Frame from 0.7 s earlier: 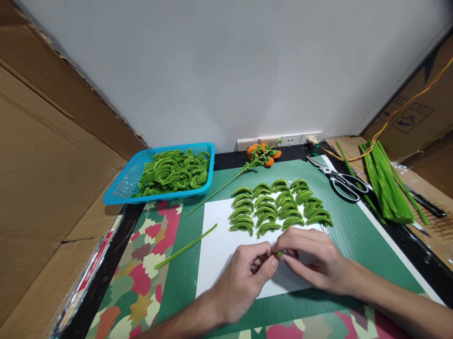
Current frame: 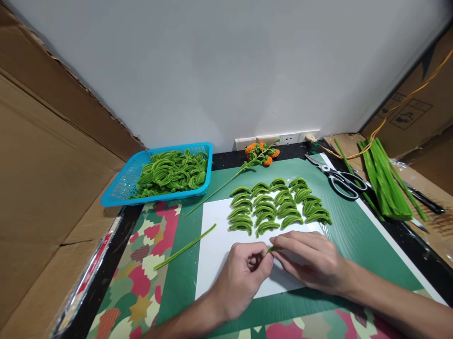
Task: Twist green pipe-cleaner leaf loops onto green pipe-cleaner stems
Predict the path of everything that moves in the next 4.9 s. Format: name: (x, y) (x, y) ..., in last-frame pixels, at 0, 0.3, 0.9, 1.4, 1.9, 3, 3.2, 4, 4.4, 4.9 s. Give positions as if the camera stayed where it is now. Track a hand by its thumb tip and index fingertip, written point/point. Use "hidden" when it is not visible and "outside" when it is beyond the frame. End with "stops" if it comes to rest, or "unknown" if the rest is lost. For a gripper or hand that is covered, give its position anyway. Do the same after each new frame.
small green pipe-cleaner leaf loop: (273, 250) (272, 255) (269, 252) (269, 248) (290, 216) hidden hidden hidden hidden hidden
left hand: (277, 254)/(260, 276) (274, 258)/(254, 279) (271, 259)/(260, 275) (273, 253)/(268, 268) (277, 250)/(271, 267) (278, 250)/(270, 266) (278, 251)/(271, 267) (216, 224)/(219, 230) (176, 263)/(171, 262) (170, 261)/(169, 271)
right hand: (280, 254)/(273, 249) (281, 258)/(275, 262) (282, 259)/(270, 254) (286, 252)/(272, 252) (300, 215)/(295, 219) (298, 218)/(290, 207) (296, 217)/(289, 207) (288, 269)/(295, 278) (287, 260)/(295, 271) (337, 172)/(335, 180)

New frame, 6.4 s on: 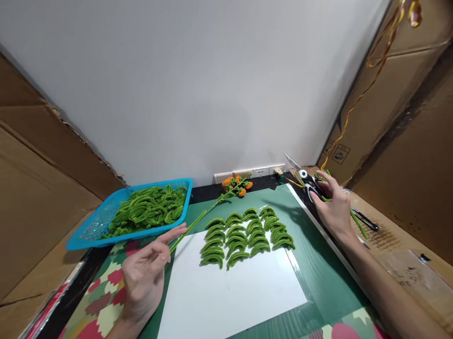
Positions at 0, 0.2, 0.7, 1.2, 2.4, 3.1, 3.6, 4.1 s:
green pipe-cleaner length: (183, 235) (173, 224) (222, 231) (257, 262) (228, 280) (227, 271) (245, 279) (233, 260)
black and white scissors: (307, 182) (307, 188) (263, 244) (267, 275) (252, 312) (253, 334) outside (257, 307)
left hand: (168, 246)/(167, 263) (170, 240)/(174, 245) (216, 262)/(219, 259) (240, 292)/(244, 307) (205, 306)/(210, 306) (208, 291)/(212, 292) (238, 300)/(246, 318) (225, 274)/(229, 289)
right hand: (310, 190)/(316, 173) (309, 197)/(307, 179) (279, 238)/(264, 227) (272, 258)/(258, 257) (271, 284)/(245, 286) (253, 299)/(239, 292) (251, 303)/(246, 303) (267, 280)/(238, 271)

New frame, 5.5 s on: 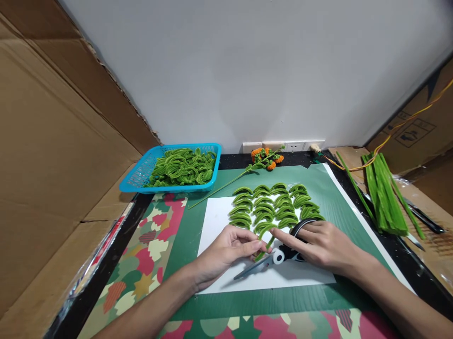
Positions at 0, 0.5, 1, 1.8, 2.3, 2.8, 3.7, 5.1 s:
green pipe-cleaner length: (270, 228) (277, 249) (282, 241) (282, 252) (282, 257) (277, 256) (279, 249) (269, 240)
black and white scissors: (282, 254) (281, 284) (289, 282) (290, 291) (298, 298) (294, 299) (305, 298) (288, 280)
left hand: (267, 244)/(269, 252) (261, 236)/(249, 254) (273, 270)/(265, 229) (271, 263)/(274, 240) (266, 243)/(265, 256) (268, 243)/(262, 257) (267, 246)/(261, 249) (262, 232)/(254, 237)
right hand: (297, 237)/(274, 228) (289, 258)/(273, 251) (293, 256)/(279, 242) (291, 266)/(275, 257) (282, 268)/(273, 271) (284, 266)/(279, 269) (287, 261)/(285, 261) (300, 252)/(283, 248)

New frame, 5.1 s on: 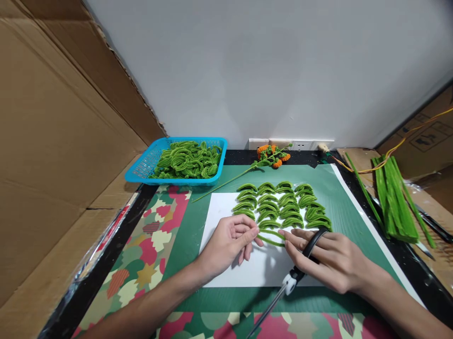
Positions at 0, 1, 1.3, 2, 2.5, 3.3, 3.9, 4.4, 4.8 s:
green pipe-cleaner length: (273, 237) (273, 243) (273, 242) (273, 245) (272, 238) (279, 253) (277, 255) (274, 256) (265, 261)
black and white scissors: (292, 279) (291, 290) (293, 292) (296, 301) (285, 291) (268, 284) (266, 283) (269, 287) (276, 291)
left hand: (267, 229)/(257, 234) (269, 233)/(259, 236) (269, 233)/(260, 236) (269, 229)/(260, 236) (272, 234)/(266, 232) (279, 258)/(276, 249) (279, 263)/(276, 256) (272, 252)/(278, 253) (271, 247)/(281, 250)
right hand: (305, 252)/(287, 246) (300, 261)/(284, 254) (302, 265)/(285, 257) (302, 268)/(285, 263) (302, 266)/(282, 256) (283, 270)/(270, 265) (278, 267)/(270, 264) (286, 275)/(261, 262) (295, 276)/(268, 263)

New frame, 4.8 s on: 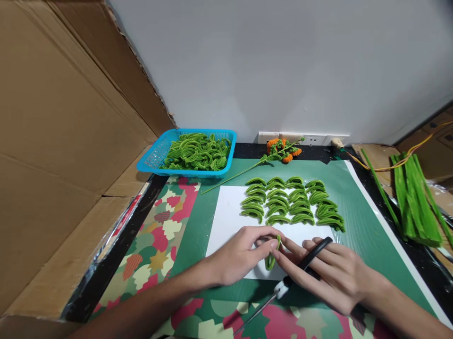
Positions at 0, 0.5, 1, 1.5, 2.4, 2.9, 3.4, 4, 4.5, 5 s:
green pipe-cleaner length: (273, 253) (267, 237) (254, 220) (241, 219) (243, 224) (242, 224) (243, 224) (243, 222) (244, 222) (244, 218)
black and white scissors: (285, 283) (329, 229) (314, 230) (307, 232) (308, 235) (308, 235) (308, 235) (305, 231) (304, 230) (306, 227)
left hand: (280, 241)/(290, 244) (272, 222)/(269, 228) (269, 219)/(266, 223) (253, 214)/(250, 221) (256, 220)/(255, 225) (255, 221)/(254, 226) (257, 220)/(253, 227) (256, 216)/(250, 228) (258, 216)/(253, 226) (256, 214)/(252, 223)
right hand: (305, 271)/(278, 256) (344, 222)/(325, 202) (331, 229)/(304, 207) (328, 236)/(297, 214) (326, 234)/(298, 217) (328, 233)/(300, 216) (328, 234)/(302, 213) (320, 231)/(302, 208) (321, 231)/(300, 210) (325, 230)/(304, 213)

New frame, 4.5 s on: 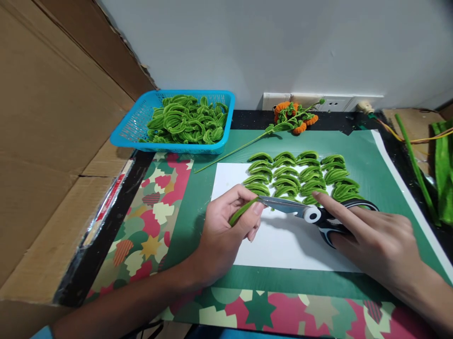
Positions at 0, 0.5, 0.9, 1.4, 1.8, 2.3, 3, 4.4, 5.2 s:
green pipe-cleaner length: (243, 209) (243, 204) (241, 206) (242, 208) (243, 208) (243, 192) (244, 195) (254, 217) (264, 233)
black and white scissors: (318, 217) (319, 212) (317, 220) (316, 217) (317, 217) (320, 231) (295, 237) (280, 244) (285, 252)
left hand: (262, 202)/(255, 213) (259, 199)/(254, 210) (259, 199)/(250, 213) (261, 201)/(253, 213) (262, 203)/(254, 217) (254, 190)/(255, 196) (263, 193)/(250, 203) (275, 212)/(271, 227) (281, 231)/(281, 246)
right hand: (338, 217)/(316, 194) (342, 216)/(318, 196) (339, 219)/(315, 202) (340, 221)/(314, 201) (338, 221)/(315, 201) (338, 222)/(310, 202) (323, 241)/(291, 222) (304, 242)/(287, 229) (389, 164)/(385, 174)

